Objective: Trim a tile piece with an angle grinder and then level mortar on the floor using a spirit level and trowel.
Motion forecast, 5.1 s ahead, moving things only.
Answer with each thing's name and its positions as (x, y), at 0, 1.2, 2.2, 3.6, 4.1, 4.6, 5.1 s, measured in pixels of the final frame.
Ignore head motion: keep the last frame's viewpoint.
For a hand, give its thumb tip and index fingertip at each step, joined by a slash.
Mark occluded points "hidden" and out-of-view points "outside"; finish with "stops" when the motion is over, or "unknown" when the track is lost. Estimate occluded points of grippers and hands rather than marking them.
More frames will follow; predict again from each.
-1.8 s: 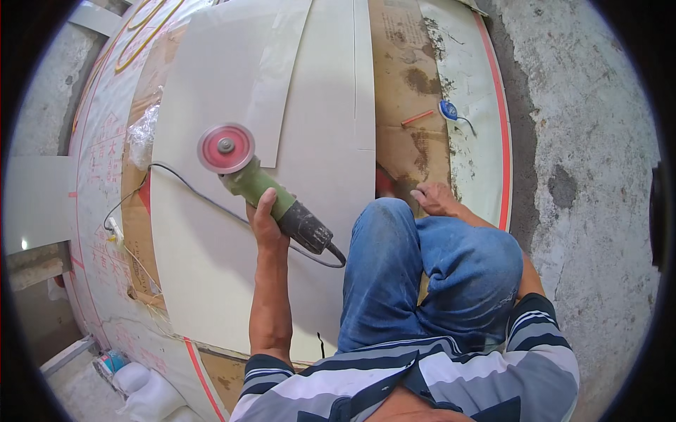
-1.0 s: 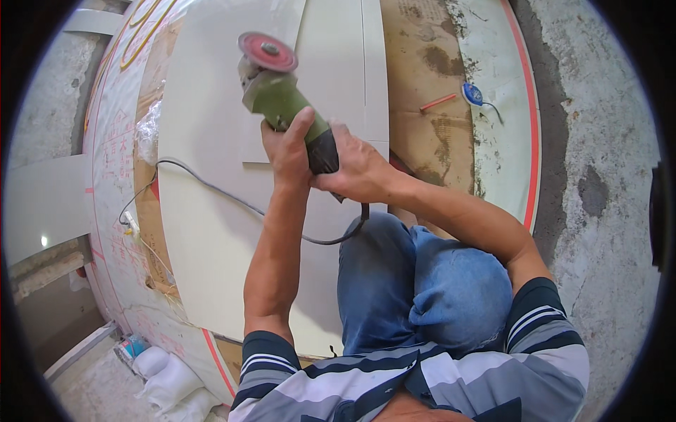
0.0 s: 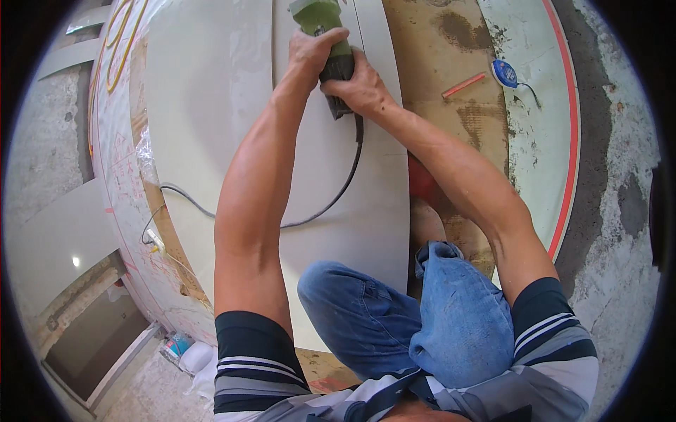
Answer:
green angle grinder: (327, 40) (341, 43) (341, 38) (348, 75) (347, 79) (347, 84) (348, 91)
left hand: (346, 32)/(334, 30) (353, 10)/(346, 13) (357, 40)/(342, 42) (362, 54)/(349, 59) (362, 58)/(349, 61) (361, 65)/(346, 66) (363, 71)/(349, 68)
right hand: (323, 87)/(343, 59) (325, 58)/(342, 51) (329, 84)/(346, 71) (331, 103)/(347, 88) (330, 109)/(346, 91) (330, 115)/(347, 98) (331, 124)/(347, 105)

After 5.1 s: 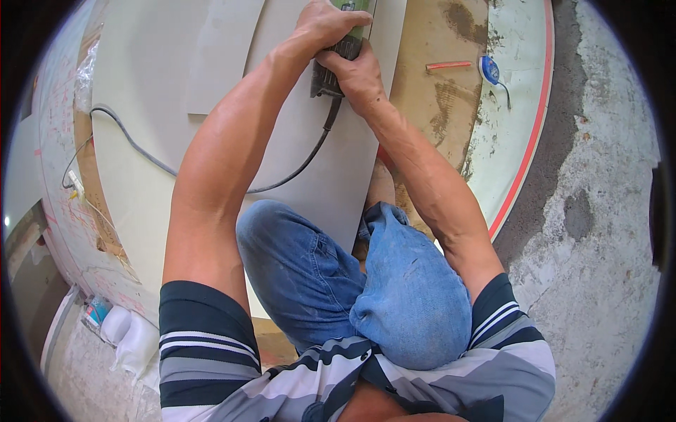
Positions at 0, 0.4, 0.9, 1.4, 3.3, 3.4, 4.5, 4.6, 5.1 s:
green angle grinder: (343, 30) (344, 30) (347, 35) (340, 39) (339, 61) (340, 62) (337, 73) stops
left hand: (368, 16)/(350, 10) (368, 19)/(349, 10) (370, 22)/(351, 9) (370, 33)/(355, 12) (361, 53)/(341, 45) (360, 58)/(342, 48) (357, 74)/(334, 62) unknown
right hand: (317, 54)/(335, 43) (316, 57)/(334, 46) (319, 63)/(339, 51) (313, 70)/(333, 58) (309, 95)/(329, 79) (309, 97)/(329, 80) (305, 114)/(325, 95) stops

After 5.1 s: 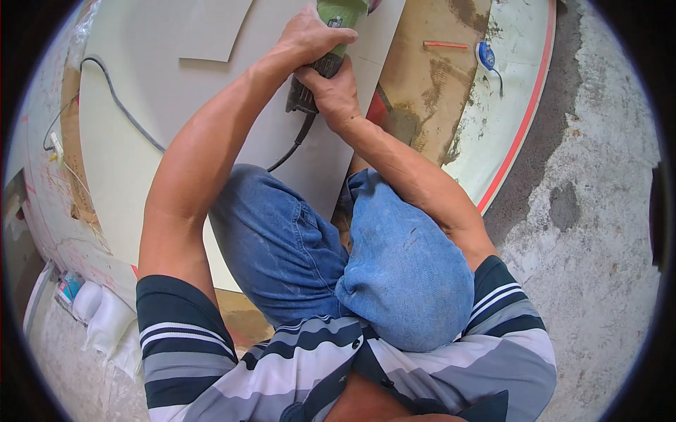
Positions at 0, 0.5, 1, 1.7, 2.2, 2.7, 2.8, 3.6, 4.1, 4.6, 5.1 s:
green angle grinder: (333, 34) (329, 36) (328, 38) (319, 35) (315, 37) (314, 39) (313, 39) (311, 46) (312, 49) (310, 55) (310, 57)
left hand: (352, 34)/(330, 26) (351, 36)/(331, 30) (349, 38)/(331, 30) (335, 40)/(317, 24) (333, 42)/(319, 28) (333, 45)/(317, 30) (332, 47)/(314, 31) (331, 54)/(312, 38) (331, 58)/(314, 41) (331, 63)/(314, 45) (331, 65)/(316, 50)
right hand: (297, 68)/(318, 54) (295, 72)/(317, 58) (293, 73)/(316, 60) (282, 80)/(311, 63) (278, 84)/(310, 65) (278, 89)/(308, 68) (277, 90)/(307, 69) (275, 96)/(306, 75) (275, 100)/(305, 78) (275, 107)/(302, 84) (274, 109)/(303, 87)

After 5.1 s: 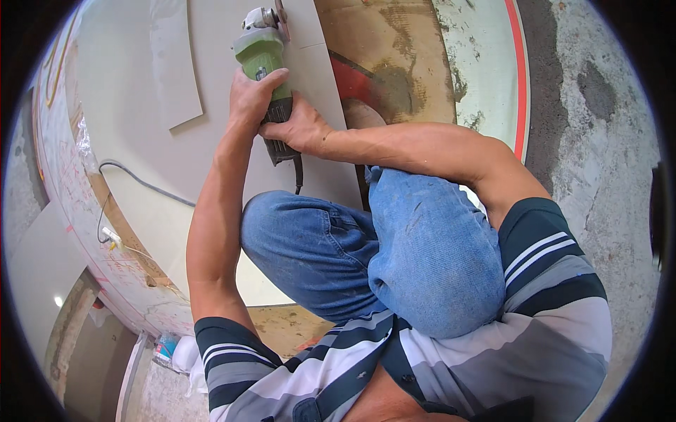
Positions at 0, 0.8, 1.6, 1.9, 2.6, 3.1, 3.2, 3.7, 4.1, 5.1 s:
green angle grinder: (266, 74) (268, 80) (269, 83) (269, 86) (246, 48) outside outside outside outside (412, 18)
black grinder power cord: (184, 200) (184, 200) (184, 200) (184, 200) (184, 200) (184, 200) (184, 200) (184, 200) (328, 215) (349, 197)
left hand: (285, 71)/(270, 65) (284, 78)/(267, 70) (288, 79)/(273, 73) (288, 84)/(268, 76) (255, 28)/(245, 25) unknown
right hand: (260, 131)/(280, 100) (261, 139)/(280, 106) (261, 142)/(281, 110) (261, 146)/(280, 112) (249, 108)/(259, 72) unknown

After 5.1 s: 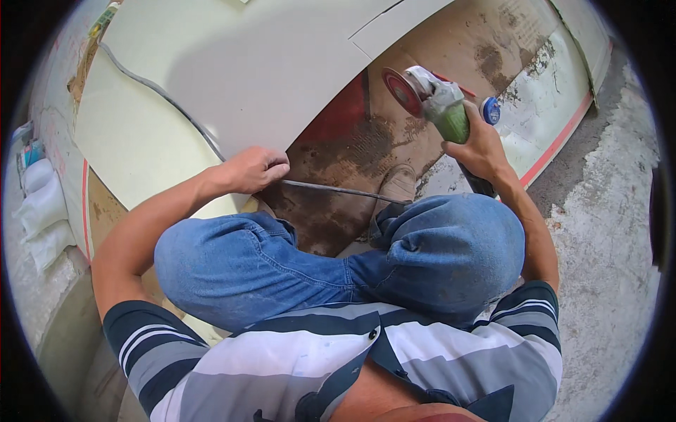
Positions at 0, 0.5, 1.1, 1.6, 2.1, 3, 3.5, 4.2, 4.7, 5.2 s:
green angle grinder: (449, 118) (443, 108) (442, 105) (443, 101) (443, 96) (441, 87) (438, 83) (437, 80) (436, 77) (433, 73)
right hand: (450, 144)/(460, 104) (446, 130)/(454, 90) (444, 127)/(453, 88) (444, 124)/(454, 84) (446, 120)/(454, 80) (442, 113)/(450, 75) (440, 108)/(450, 70) (438, 104)/(450, 65) (437, 100)/(447, 62) (433, 96)/(444, 58)

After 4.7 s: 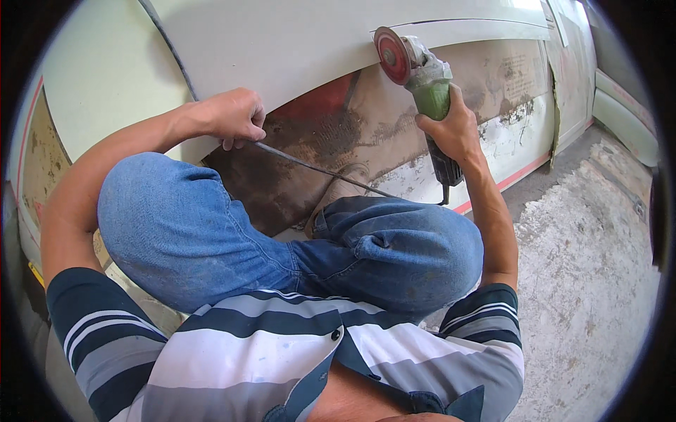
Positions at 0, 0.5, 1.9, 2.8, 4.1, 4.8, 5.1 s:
green angle grinder: (430, 97) (429, 93) (415, 102) (399, 98) (396, 90) (436, 116) (475, 114)
black grinder power cord: (227, 130) (227, 129) (227, 131) (220, 126) (219, 129) (235, 102) (271, 103)
left hand: (256, 133)/(248, 139) (256, 133)/(248, 138) (256, 136)/(242, 143) (249, 131)/(232, 141) (253, 132)/(236, 144) (254, 119)/(244, 119) (358, 107)/(409, 90)
right hand: (423, 118)/(445, 89) (422, 113)/(445, 84) (414, 122)/(432, 93) (395, 118)/(413, 87) (395, 111)/(411, 81) (429, 133)/(446, 111) (480, 121)/(457, 105)

